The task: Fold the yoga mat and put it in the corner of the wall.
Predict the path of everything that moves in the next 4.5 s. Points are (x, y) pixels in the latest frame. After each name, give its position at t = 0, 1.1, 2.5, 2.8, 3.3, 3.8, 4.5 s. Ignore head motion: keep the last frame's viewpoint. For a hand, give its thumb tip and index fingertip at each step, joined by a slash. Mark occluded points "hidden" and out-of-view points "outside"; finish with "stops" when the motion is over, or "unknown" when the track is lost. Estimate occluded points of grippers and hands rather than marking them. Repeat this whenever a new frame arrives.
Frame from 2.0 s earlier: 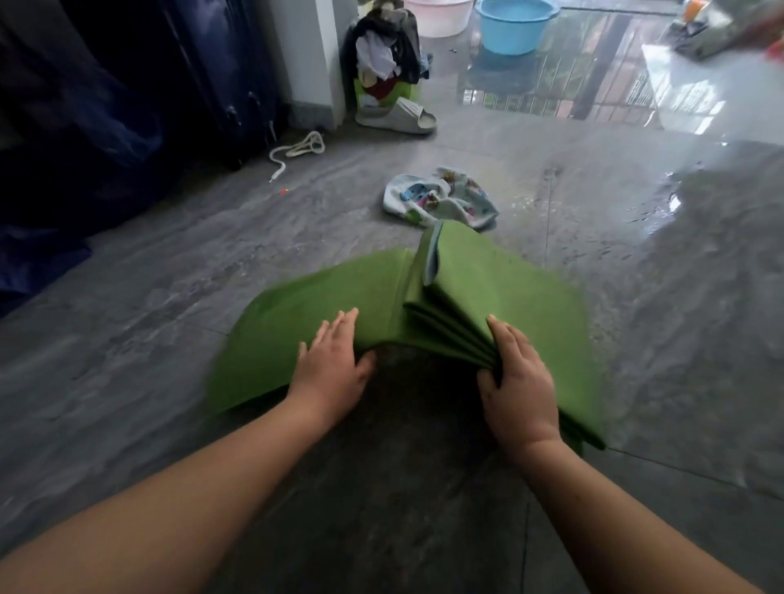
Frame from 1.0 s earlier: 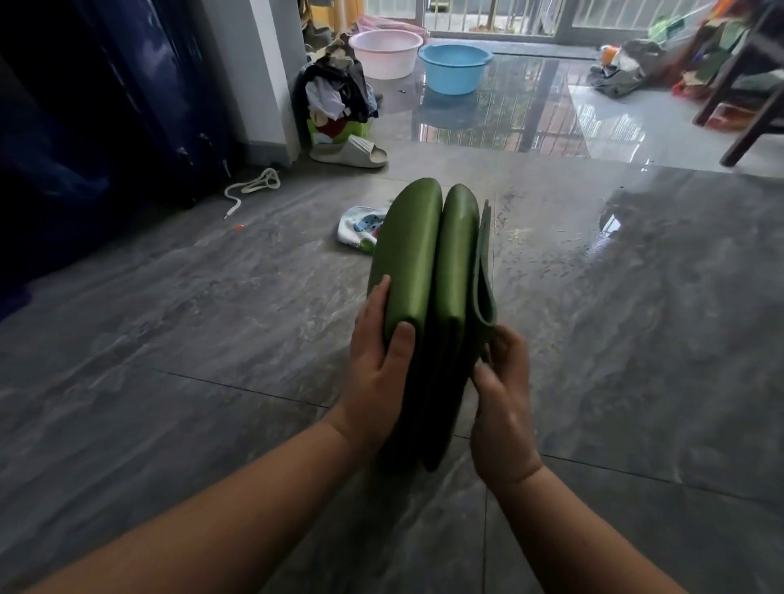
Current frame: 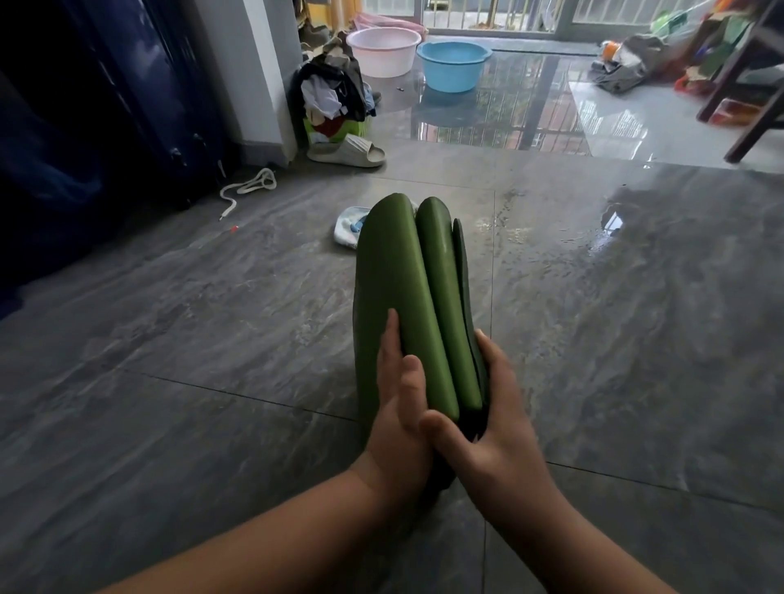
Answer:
green yoga mat: (414, 321) (416, 388) (463, 360) (521, 229) hidden hidden hidden
left hand: (426, 355)/(399, 306) (319, 359)/(323, 254) (363, 341)/(345, 286) (337, 257)/(307, 166) unknown
right hand: (419, 422)/(466, 332) (579, 397)/(509, 334) (566, 351)/(574, 296) (705, 238)/(744, 114) unknown

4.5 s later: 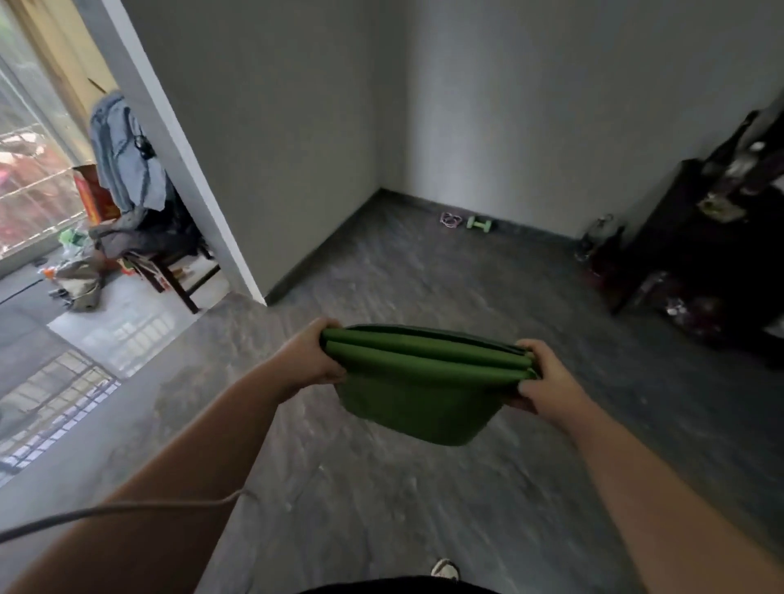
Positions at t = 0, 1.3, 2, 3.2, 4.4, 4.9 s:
green yoga mat: (429, 382) (477, 187) (527, 154) (514, 237) (514, 246) (514, 240)
left hand: (341, 379)/(346, 339) (435, 195)/(439, 192) (482, 170)/(488, 167) (489, 247)/(486, 241) (509, 239)/(511, 233) (506, 242)/(509, 235)
right hand: (519, 388)/(509, 352) (514, 223)/(511, 219) (558, 183)/(552, 191) (528, 258)/(531, 258) (523, 242)/(530, 238) (523, 238)/(529, 235)

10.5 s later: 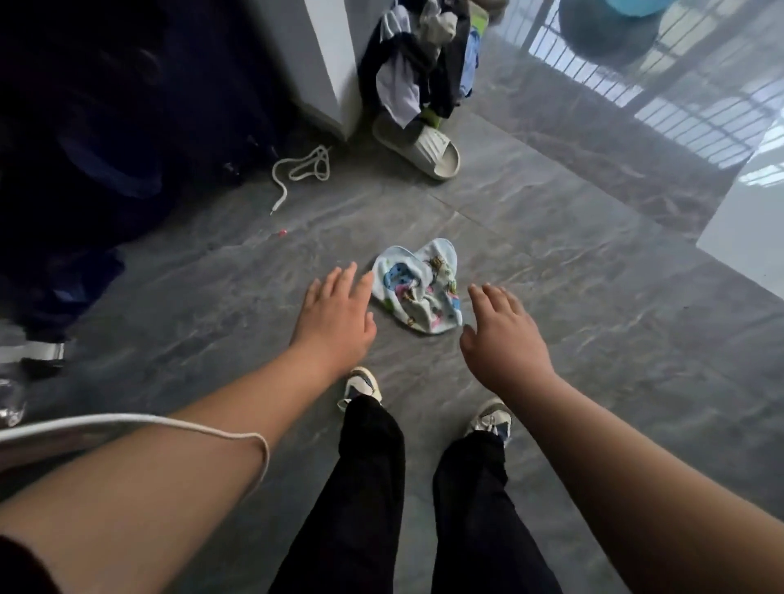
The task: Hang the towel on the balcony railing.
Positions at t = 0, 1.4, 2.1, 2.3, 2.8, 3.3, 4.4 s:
cartoon print towel: (418, 287) (473, 278) hidden hidden hidden hidden hidden
left hand: (369, 312)/(366, 270) (435, 255)/(443, 242) unknown
right hand: (466, 324)/(477, 280) (511, 287)/(502, 279) unknown

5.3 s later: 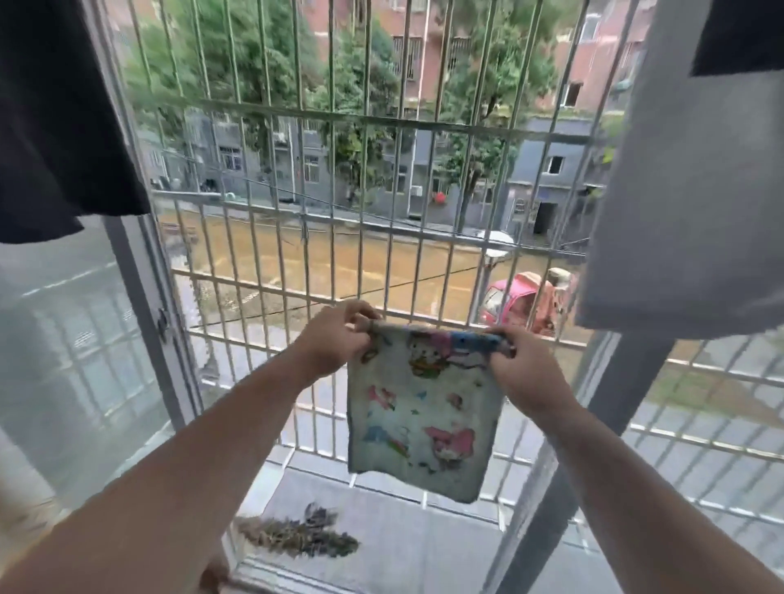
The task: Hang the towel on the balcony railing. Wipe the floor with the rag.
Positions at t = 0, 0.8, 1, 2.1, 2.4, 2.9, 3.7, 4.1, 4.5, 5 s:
cartoon print towel: (424, 410) (381, 235) (391, 216) (412, 253) (408, 256) (407, 263) (386, 247) (386, 247) hidden hidden
left hand: (371, 339)/(383, 325) (365, 195)/(374, 184) (374, 181)/(384, 172) (397, 219)/(400, 217) (394, 235)/(399, 231) (386, 232)/(391, 230) (438, 308)/(461, 285) (482, 440)/(528, 427) outside unknown
right hand: (489, 355)/(475, 340) (439, 206)/(434, 190) (446, 191)/(443, 176) (449, 230)/(452, 239) (432, 236)/(432, 229) (450, 245)/(447, 246) (470, 340)/(496, 317) (499, 534)/(554, 512) outside unknown

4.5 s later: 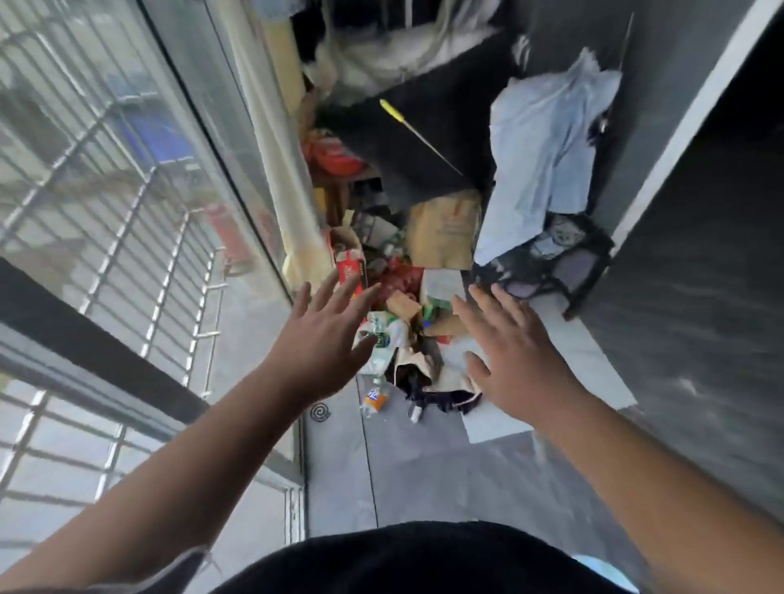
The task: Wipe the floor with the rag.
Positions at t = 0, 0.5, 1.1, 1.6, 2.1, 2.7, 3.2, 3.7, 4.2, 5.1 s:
left hand: (377, 334)/(376, 279) (569, 247)/(576, 206) (697, 190)/(721, 165) outside outside outside outside outside outside outside
right hand: (470, 357)/(458, 301) (647, 288)/(659, 245) (773, 234)/outside outside outside outside outside outside outside outside

